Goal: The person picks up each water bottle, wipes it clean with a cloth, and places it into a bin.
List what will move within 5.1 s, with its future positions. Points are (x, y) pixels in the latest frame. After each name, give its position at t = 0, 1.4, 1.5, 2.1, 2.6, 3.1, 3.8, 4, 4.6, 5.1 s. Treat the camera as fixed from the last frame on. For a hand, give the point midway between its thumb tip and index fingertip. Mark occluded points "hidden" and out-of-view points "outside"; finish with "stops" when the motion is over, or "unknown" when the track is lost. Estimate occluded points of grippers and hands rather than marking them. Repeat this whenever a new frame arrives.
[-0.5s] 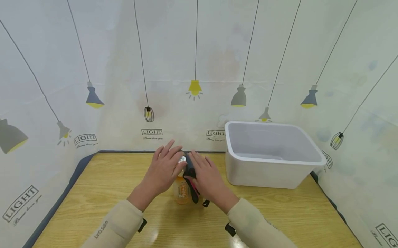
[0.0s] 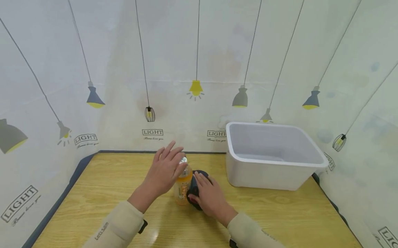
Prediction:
dark blue and pink cloth: (197, 189) (195, 185) (194, 183) (191, 180) (194, 185) (207, 188) (195, 191) (194, 188) (190, 180) (191, 179)
right hand: (192, 182) (192, 166) (191, 164) (189, 164) (193, 171) (192, 189) (193, 177) (193, 172) (189, 163) (190, 164)

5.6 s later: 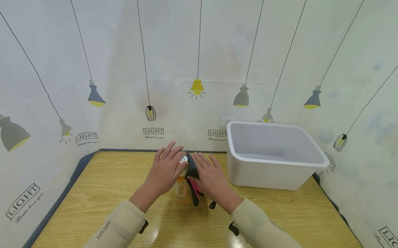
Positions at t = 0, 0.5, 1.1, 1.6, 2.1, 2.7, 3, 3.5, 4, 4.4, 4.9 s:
orange drink bottle: (183, 181) (184, 181) (184, 181) (183, 180) (183, 181) (183, 181) (178, 178) (168, 174) (170, 174) (166, 172) (152, 169)
dark blue and pink cloth: (194, 180) (195, 184) (206, 187) (208, 185) (207, 184) (202, 188) (201, 190) (204, 189) (210, 193) (200, 200) (198, 201)
right hand: (192, 164) (193, 171) (194, 184) (193, 187) (193, 186) (197, 182) (201, 180) (208, 175) (215, 176) (200, 186) (182, 199)

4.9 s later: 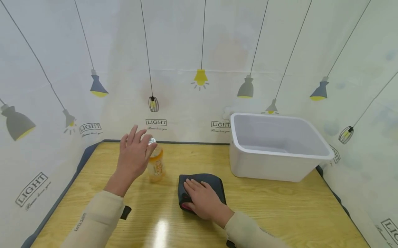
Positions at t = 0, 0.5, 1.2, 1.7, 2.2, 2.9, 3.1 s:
orange drink bottle: (155, 161) (156, 161) (158, 160) (167, 153) (183, 139) (214, 122) (225, 117)
left hand: (157, 141) (158, 140) (159, 138) (167, 130) (181, 115) (212, 95) (223, 89)
right hand: (185, 190) (180, 195) (186, 191) (203, 176) (235, 152) (294, 145) (303, 147)

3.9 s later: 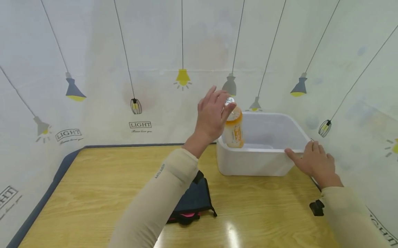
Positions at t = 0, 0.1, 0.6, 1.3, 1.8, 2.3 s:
orange drink bottle: (233, 125) (234, 128) (236, 137) (235, 142) stops
left hand: (232, 102) (234, 105) (238, 120) (235, 130) stops

